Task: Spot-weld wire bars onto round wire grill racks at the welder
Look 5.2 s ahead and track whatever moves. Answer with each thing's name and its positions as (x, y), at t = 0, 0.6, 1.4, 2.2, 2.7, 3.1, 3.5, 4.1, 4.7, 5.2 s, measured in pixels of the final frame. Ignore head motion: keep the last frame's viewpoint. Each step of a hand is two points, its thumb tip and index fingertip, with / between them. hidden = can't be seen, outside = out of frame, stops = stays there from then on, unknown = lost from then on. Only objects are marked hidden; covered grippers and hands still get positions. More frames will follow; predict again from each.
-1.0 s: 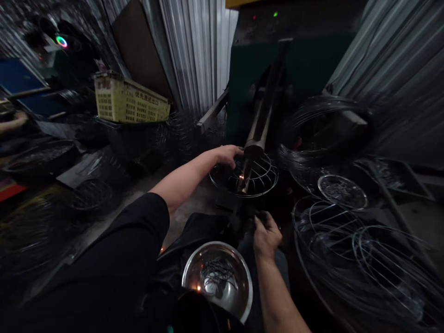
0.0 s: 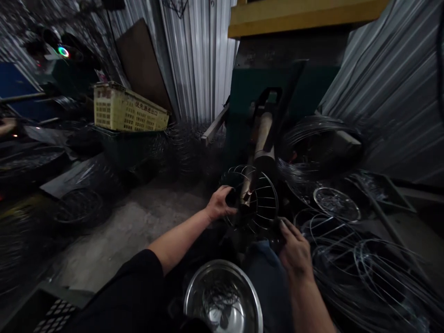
round wire grill rack: (248, 199) (243, 195) (246, 209) (248, 209) (248, 208) (248, 209) (244, 205) stops
left hand: (238, 212)/(236, 191) (236, 216)/(233, 193) (234, 218)/(233, 202) (241, 220)/(238, 204) (241, 219)/(236, 203) (246, 223)/(237, 207) (247, 219)/(235, 204) (246, 218)/(234, 204) (243, 215)/(232, 203) (244, 220)/(235, 206)
right hand: (279, 222)/(279, 217) (273, 218)/(276, 210) (270, 235)/(272, 231) (271, 228)/(278, 225) (270, 220)/(276, 217) (269, 216)/(275, 211) (264, 202)/(268, 200) (265, 207)/(270, 202) stops

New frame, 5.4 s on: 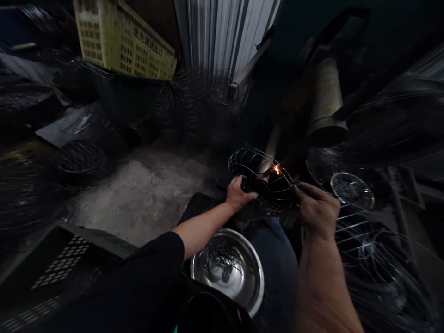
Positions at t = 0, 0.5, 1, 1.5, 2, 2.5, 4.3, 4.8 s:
round wire grill rack: (262, 180) (263, 182) (268, 185) (263, 181) (262, 183) (254, 175) (259, 180) (258, 178)
left hand: (257, 195)/(249, 181) (260, 198)/(251, 184) (264, 201)/(254, 189) (262, 193)/(251, 188) (259, 193)/(253, 190) (259, 189)/(247, 182) stops
right hand: (291, 185)/(296, 183) (290, 180)/(291, 178) (299, 209)/(304, 204) (290, 185)/(294, 182) (288, 186)/(292, 182) (270, 182)/(267, 185) unknown

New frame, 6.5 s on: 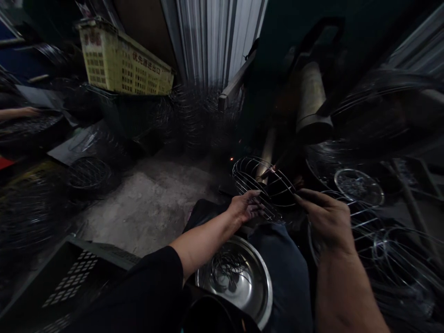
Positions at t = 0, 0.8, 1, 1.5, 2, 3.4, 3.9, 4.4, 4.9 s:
left hand: (260, 191)/(257, 197) (261, 204)/(256, 184) (262, 200)/(259, 182) (260, 194)/(250, 175) (258, 193)/(249, 176) (256, 189)/(246, 182) (254, 189)/(247, 185) (251, 187)/(246, 186) (252, 189)/(247, 190)
right hand: (292, 195)/(298, 191) (302, 212)/(304, 206) (303, 211)/(307, 205) (290, 189)/(295, 185) (290, 186)/(292, 184) (290, 186)/(292, 183) (299, 198)/(299, 193) (287, 180)/(289, 178) (283, 178)/(285, 175)

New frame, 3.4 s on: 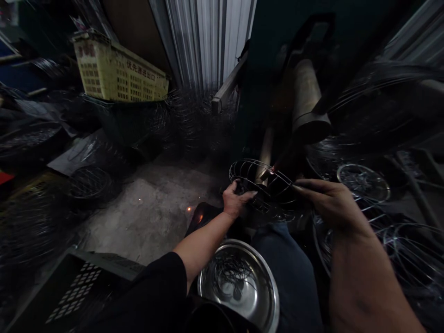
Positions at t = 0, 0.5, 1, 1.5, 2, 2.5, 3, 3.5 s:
left hand: (256, 191)/(246, 185) (254, 192)/(247, 187) (251, 190)/(246, 188) (251, 191)/(248, 193) (247, 192)/(248, 195) stops
right hand: (290, 188)/(292, 184) (300, 200)/(299, 194) (287, 181)/(288, 179) (282, 180)/(284, 176) (298, 199)/(300, 194) (295, 190)/(299, 185) (290, 184)/(291, 181) (286, 178)/(288, 174)

